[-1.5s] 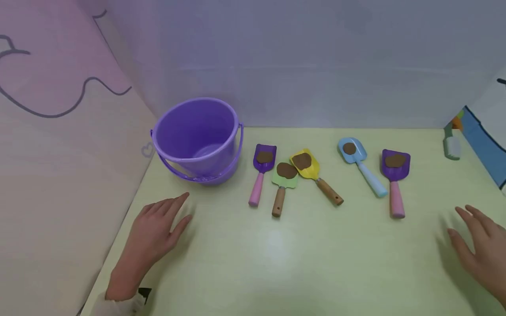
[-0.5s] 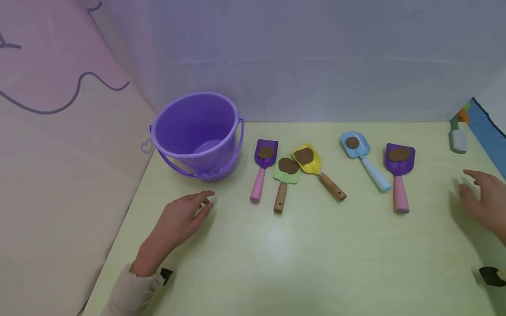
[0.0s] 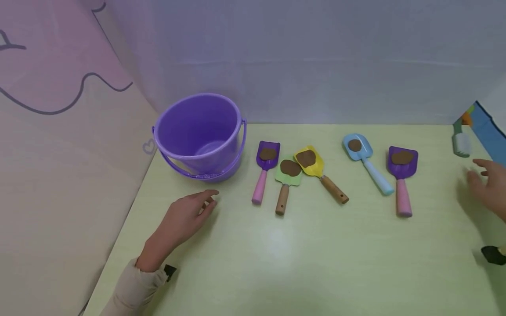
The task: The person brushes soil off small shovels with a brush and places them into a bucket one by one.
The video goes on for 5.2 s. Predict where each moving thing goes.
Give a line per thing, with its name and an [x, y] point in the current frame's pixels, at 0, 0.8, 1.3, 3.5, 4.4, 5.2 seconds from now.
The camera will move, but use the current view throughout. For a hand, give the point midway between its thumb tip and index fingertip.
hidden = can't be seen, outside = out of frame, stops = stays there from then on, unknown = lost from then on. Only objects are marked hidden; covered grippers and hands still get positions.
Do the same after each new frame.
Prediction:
green cleaning brush: [460, 140] [460, 140] [460, 139] hidden hidden [456, 170]
left hand: [215, 199] [228, 196] [230, 192] [255, 188] [257, 186] [259, 185]
right hand: [475, 163] [471, 153] [467, 152] unknown

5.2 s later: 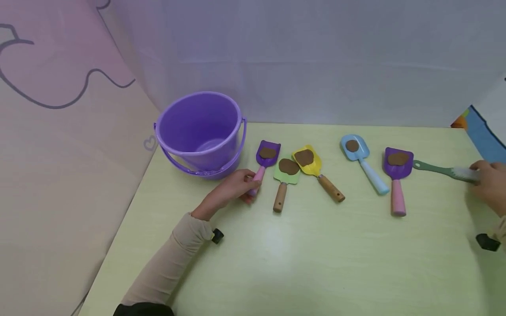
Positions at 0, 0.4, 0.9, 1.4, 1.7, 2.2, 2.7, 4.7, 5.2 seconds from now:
small purple shovel with pink handle: [263, 167] [264, 166] [264, 166] [267, 168] [269, 169] [274, 175] [277, 184] [267, 211] [266, 214]
green cleaning brush: [449, 171] [448, 175] [449, 178] [448, 178] [448, 178] [449, 180] [452, 182] hidden hidden
left hand: [258, 183] [258, 181] [260, 180] [261, 180] [261, 181] [264, 188] [265, 199] [254, 228] [258, 234]

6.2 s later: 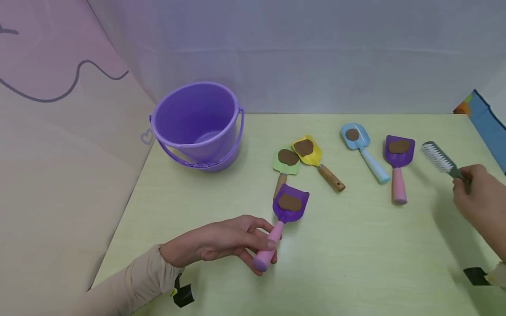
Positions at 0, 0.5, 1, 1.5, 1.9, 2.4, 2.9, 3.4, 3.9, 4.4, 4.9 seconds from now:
small purple shovel with pink handle: [281, 222] [285, 223] [287, 224] [287, 225] [291, 224] [297, 222] [302, 225] stops
green cleaning brush: [454, 172] [436, 172] [413, 180] [393, 186] [376, 190] [354, 201] [336, 210] [335, 211] [339, 205] [340, 199] [331, 212]
left hand: [275, 244] [280, 245] [280, 244] [281, 245] [285, 245] [292, 242] [297, 246] stops
right hand: [461, 177] [439, 179] [422, 186] [403, 192] [386, 195] [362, 204] [341, 214] [338, 216] [342, 212] [344, 208] [337, 219]

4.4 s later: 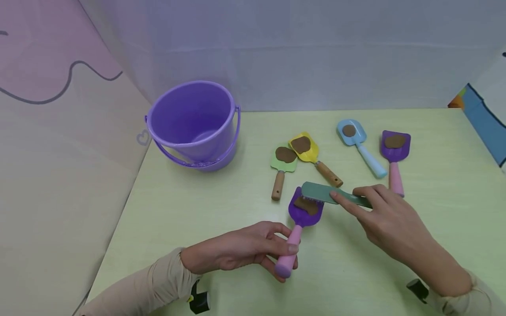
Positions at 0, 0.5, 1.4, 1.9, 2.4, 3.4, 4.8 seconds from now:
small purple shovel with pink handle: [299, 226] [300, 225] [301, 226] [301, 223] [300, 224] [299, 217] [299, 202]
green cleaning brush: [338, 196] [329, 208] [337, 204] [334, 207] [334, 205] [337, 193] [342, 177]
left hand: [295, 247] [297, 246] [298, 248] [298, 246] [297, 245] [296, 238] [297, 220]
right hand: [342, 204] [336, 215] [345, 210] [343, 213] [342, 212] [345, 202] [352, 187]

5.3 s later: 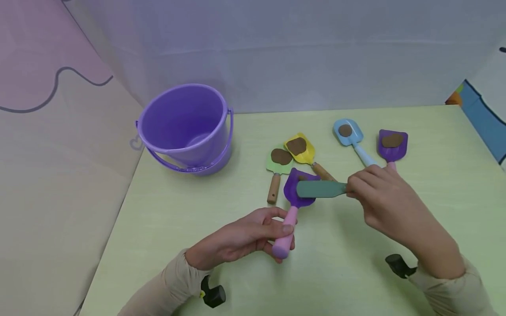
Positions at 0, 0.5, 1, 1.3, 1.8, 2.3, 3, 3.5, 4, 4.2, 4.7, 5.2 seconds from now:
green cleaning brush: [337, 189] [340, 182] [340, 188] [341, 186] [343, 181] [340, 188] [342, 179] [340, 189] stops
right hand: [347, 193] [352, 188] [354, 193] [355, 190] [355, 187] [355, 191] [357, 184] [353, 191] [358, 187] [359, 186] [356, 190] [360, 191]

